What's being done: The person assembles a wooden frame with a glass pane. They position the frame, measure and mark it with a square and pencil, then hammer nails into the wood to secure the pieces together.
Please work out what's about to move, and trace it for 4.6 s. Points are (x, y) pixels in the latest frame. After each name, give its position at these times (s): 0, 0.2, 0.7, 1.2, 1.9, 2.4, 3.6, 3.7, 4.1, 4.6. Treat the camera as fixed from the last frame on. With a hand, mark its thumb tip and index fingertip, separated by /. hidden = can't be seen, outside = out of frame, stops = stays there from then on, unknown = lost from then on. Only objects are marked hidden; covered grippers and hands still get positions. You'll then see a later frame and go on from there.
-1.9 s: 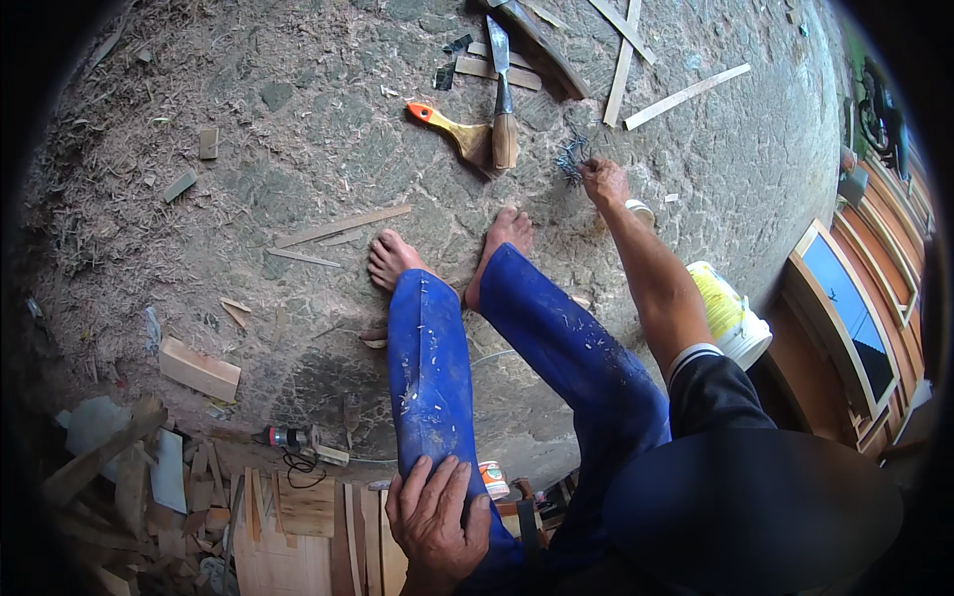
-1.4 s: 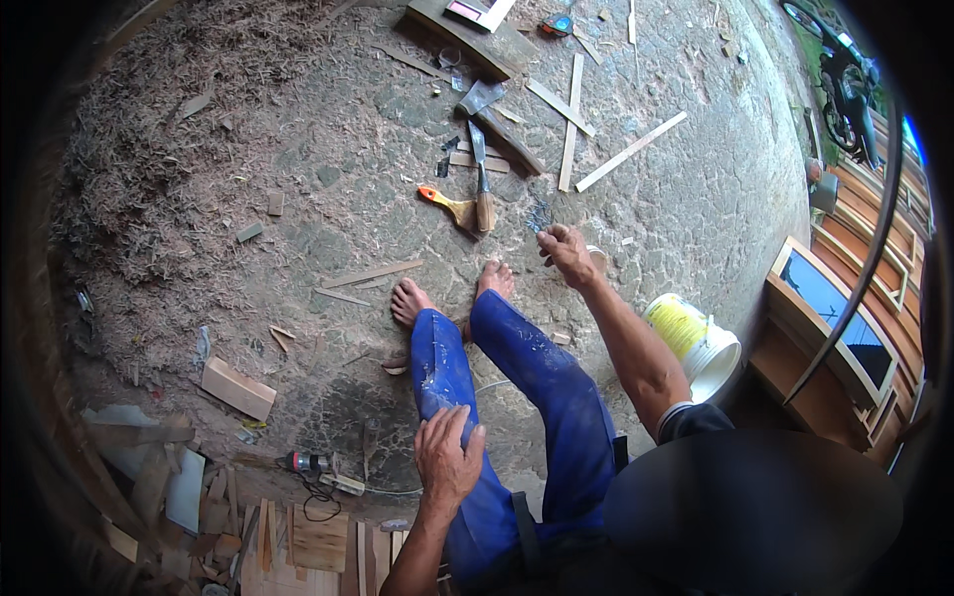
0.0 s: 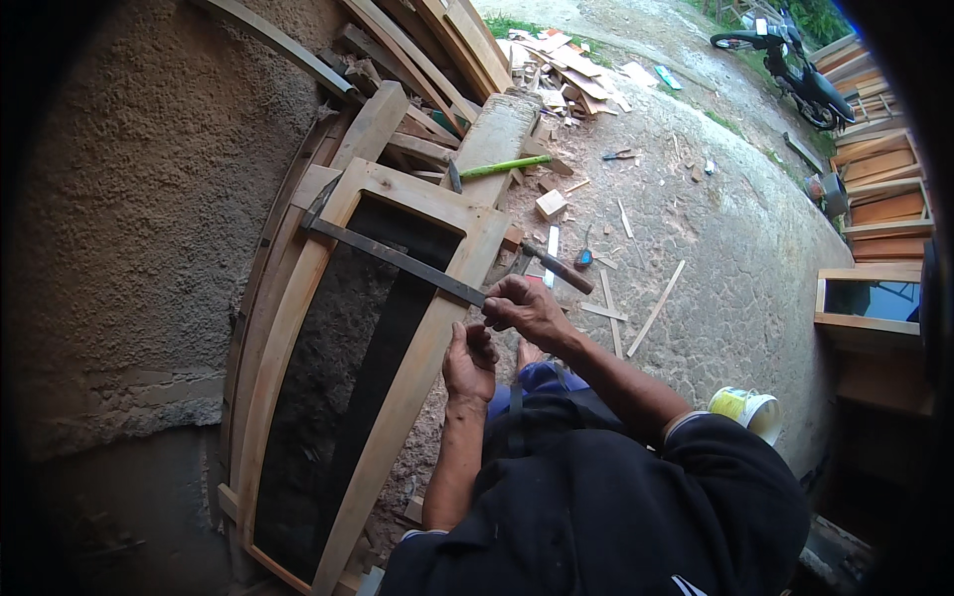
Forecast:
hammer with green handle: (498, 167) (498, 167) (498, 167) (498, 167) (488, 177) (506, 175) (504, 220) (503, 217) (500, 217) (508, 207)
small bunch of nails: (487, 305) (483, 287) (461, 249) (450, 243) hidden hidden hidden hidden hidden hidden
small metal nail: hidden hidden (473, 244) (462, 232) (475, 227) stops
left hand: (453, 322)/(477, 321) (473, 284)/(484, 284) (467, 242)/(469, 246) (458, 233)/(457, 232) (473, 227)/(468, 228) (475, 225)/(472, 224) (478, 227)/(474, 221) (479, 227)/(475, 221) (480, 226)/(479, 222) (472, 212)/(469, 211)
right hand: (488, 300)/(490, 303) (494, 269)/(497, 276) (481, 237)/(485, 253) (471, 219)/(477, 233) (508, 186)/(499, 174) (515, 199)/(526, 195) (533, 262)/(514, 221) (535, 261)/(513, 219) (537, 257)/(509, 220) (539, 250)/(516, 207)

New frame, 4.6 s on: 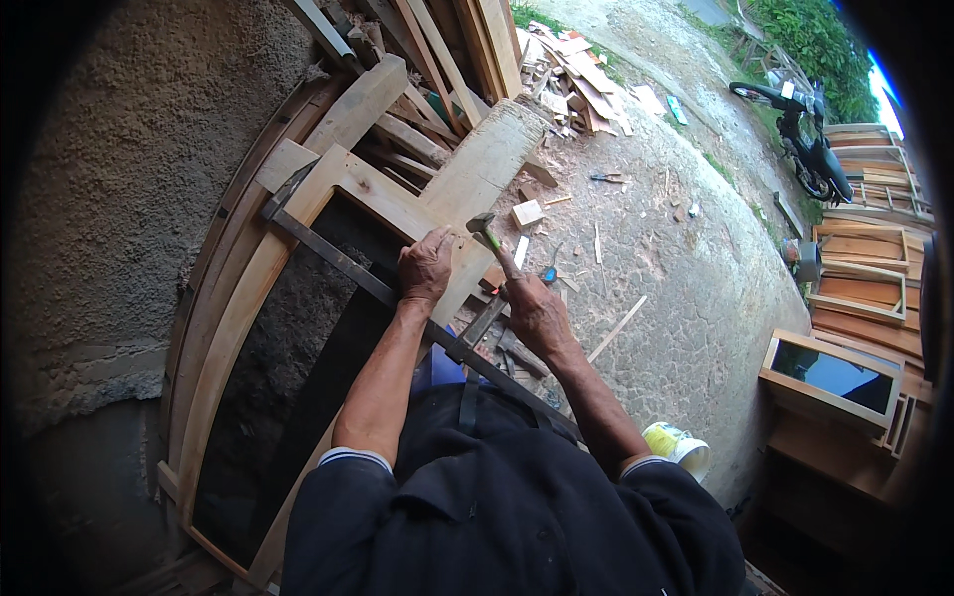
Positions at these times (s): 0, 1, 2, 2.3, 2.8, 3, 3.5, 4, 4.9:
left hand: (452, 233)/(449, 229) (447, 201)/(434, 210) (448, 204)/(435, 214) (447, 200)/(433, 211) (448, 200)/(435, 210) (447, 195)/(436, 207) (457, 263)/(458, 245) (435, 265)/(443, 253) (438, 259)/(437, 259)
right hand: (517, 294)/(503, 246) (513, 297)/(501, 249) (511, 308)/(500, 264) (510, 304)/(497, 258) (514, 304)/(494, 260) (519, 301)/(497, 257) (476, 288)/(479, 273) (463, 279)/(469, 278) (488, 273)/(485, 268)

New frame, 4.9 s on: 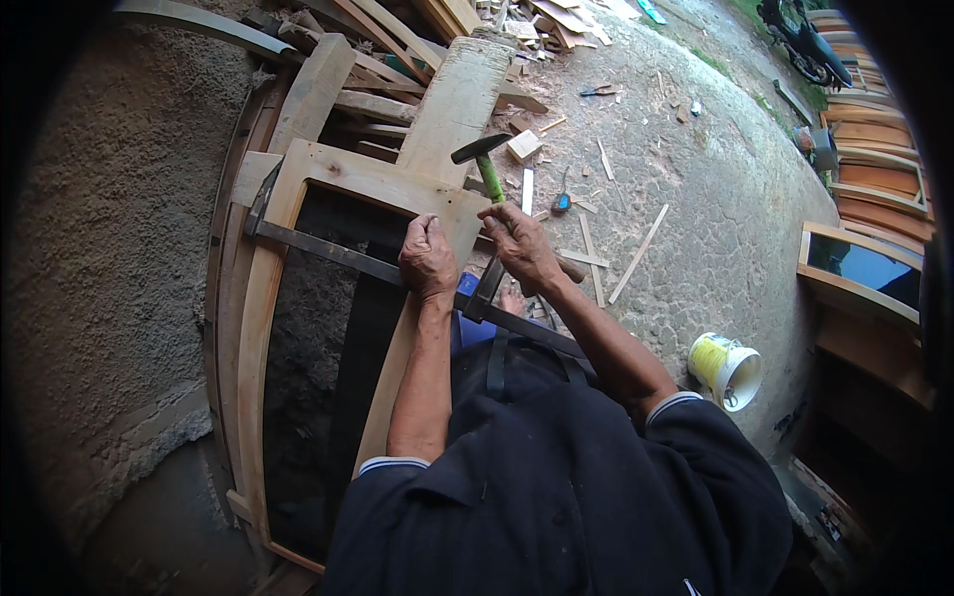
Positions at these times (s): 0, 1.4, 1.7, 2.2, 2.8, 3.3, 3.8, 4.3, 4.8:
hammer with green handle: (490, 179) (462, 218) (468, 213) (462, 216) (465, 221) (475, 215) (467, 219) (462, 223) (471, 209)
left hand: (432, 220)/(432, 219) (440, 218)/(439, 217) (423, 201)/(418, 197) (421, 157)/(411, 173) stops
right hand: (486, 221)/(482, 215) (515, 259)/(478, 219) (519, 255)/(484, 215) (514, 261)/(478, 219) (508, 260)/(479, 220) (509, 257)/(485, 216) (515, 265)/(481, 226) (511, 261)/(474, 222) (514, 254)/(480, 214)

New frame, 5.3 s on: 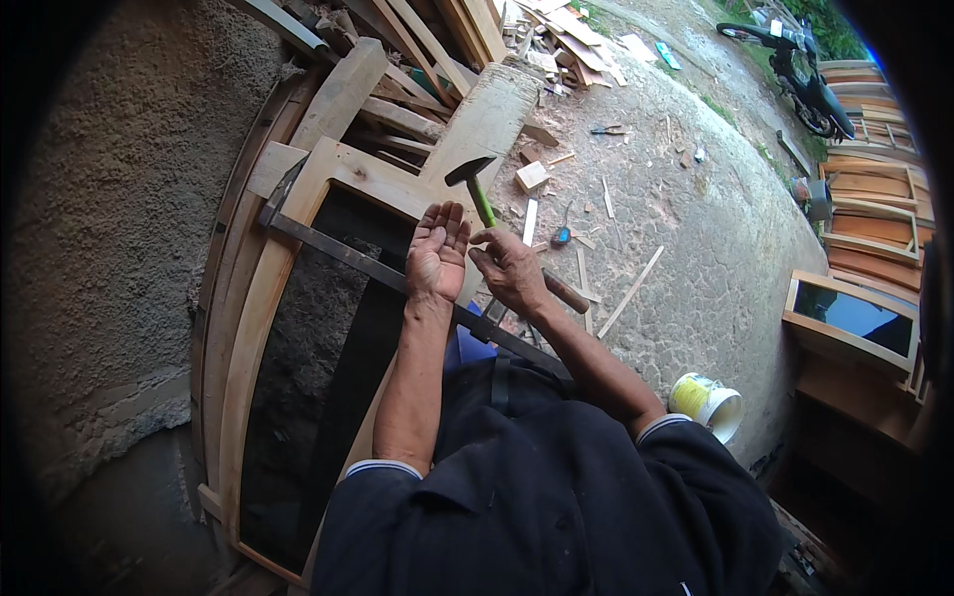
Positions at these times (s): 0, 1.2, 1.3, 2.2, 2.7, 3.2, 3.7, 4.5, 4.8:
hammer with green handle: (481, 204) (483, 193) (482, 195) (559, 213) (529, 218) (495, 232) stops
left hand: (437, 224)/(436, 205) (461, 234)/(460, 235) (461, 234)/(460, 234) (459, 229)/(454, 225) (462, 229)/(458, 226) (464, 229)/(461, 228) (463, 231)/(461, 228) (443, 170)/(428, 183) (443, 170)/(429, 186)
right hand: (474, 256)/(477, 244) (475, 236)/(477, 236) (474, 238)/(476, 237) (543, 257)/(538, 242) (537, 271)/(534, 236) (532, 279)/(510, 238) stops

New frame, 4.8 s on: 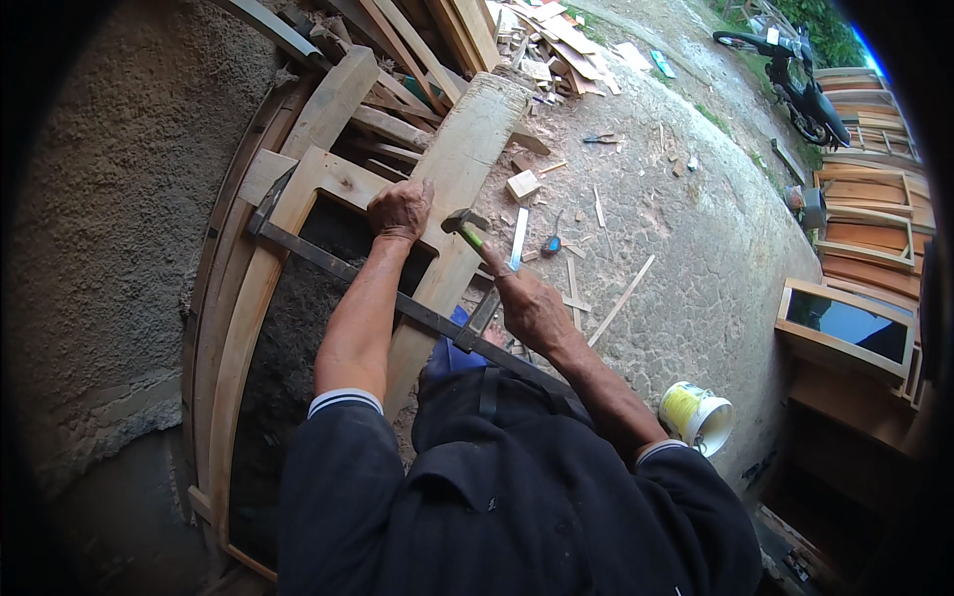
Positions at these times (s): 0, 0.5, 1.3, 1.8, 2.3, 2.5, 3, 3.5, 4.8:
hammer with green handle: (474, 240) (474, 250) (482, 249) (477, 241) (439, 189) (418, 195) (401, 185) (369, 169) (396, 159)
small bunch of nails: hidden hidden hidden hidden (415, 251) (404, 256) (390, 247) hidden hidden
small metal nail: hidden hidden hidden hidden hidden hidden hidden (362, 208) (330, 175)
left hand: (429, 180)/(416, 196) (429, 180)/(417, 192) (431, 180)/(418, 193) (428, 177)/(417, 194) (403, 232)/(400, 211) (389, 234)/(383, 212) (371, 227)/(377, 212) (356, 211)/(359, 211) (328, 176)/(327, 177)
right hand: (511, 290)/(491, 245) (510, 294)/(488, 249) (510, 293)/(489, 252) (517, 290)/(491, 245) (441, 246)/(437, 230) (416, 251)/(419, 236) (395, 234)/(399, 229) (367, 206)/(373, 209) (391, 199)/(388, 189)

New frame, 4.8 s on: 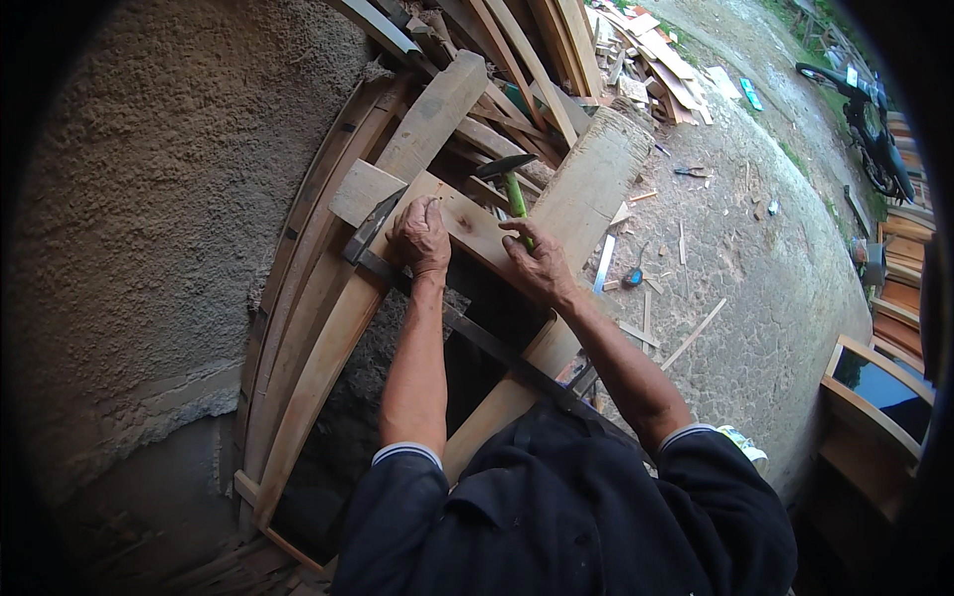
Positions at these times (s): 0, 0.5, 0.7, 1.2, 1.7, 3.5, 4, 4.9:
hammer with green handle: (516, 198) (516, 197) (516, 197) (515, 197) (514, 198) (512, 203) (467, 200) (464, 197)
right hand: (507, 243)/(503, 229) (508, 242)/(503, 229) (510, 241)/(503, 230) (508, 241)/(502, 230) (507, 241)/(503, 226) (512, 246)/(501, 237) (505, 246)/(484, 202) (508, 243)/(481, 198)

